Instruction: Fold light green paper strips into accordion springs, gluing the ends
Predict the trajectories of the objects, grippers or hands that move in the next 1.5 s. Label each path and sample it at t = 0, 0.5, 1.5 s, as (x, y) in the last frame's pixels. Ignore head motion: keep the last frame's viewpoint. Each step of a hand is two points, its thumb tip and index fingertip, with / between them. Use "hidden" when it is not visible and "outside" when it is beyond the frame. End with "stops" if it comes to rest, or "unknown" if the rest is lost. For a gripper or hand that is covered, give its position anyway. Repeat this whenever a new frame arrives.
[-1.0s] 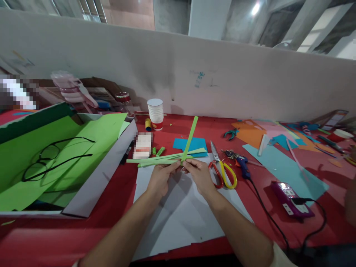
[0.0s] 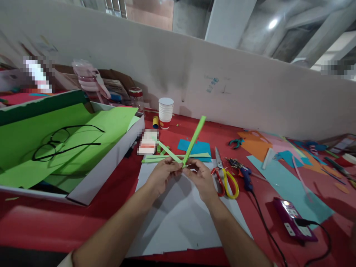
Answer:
right hand: (185, 168)/(184, 163) (184, 170)/(181, 166) (189, 163)/(186, 165)

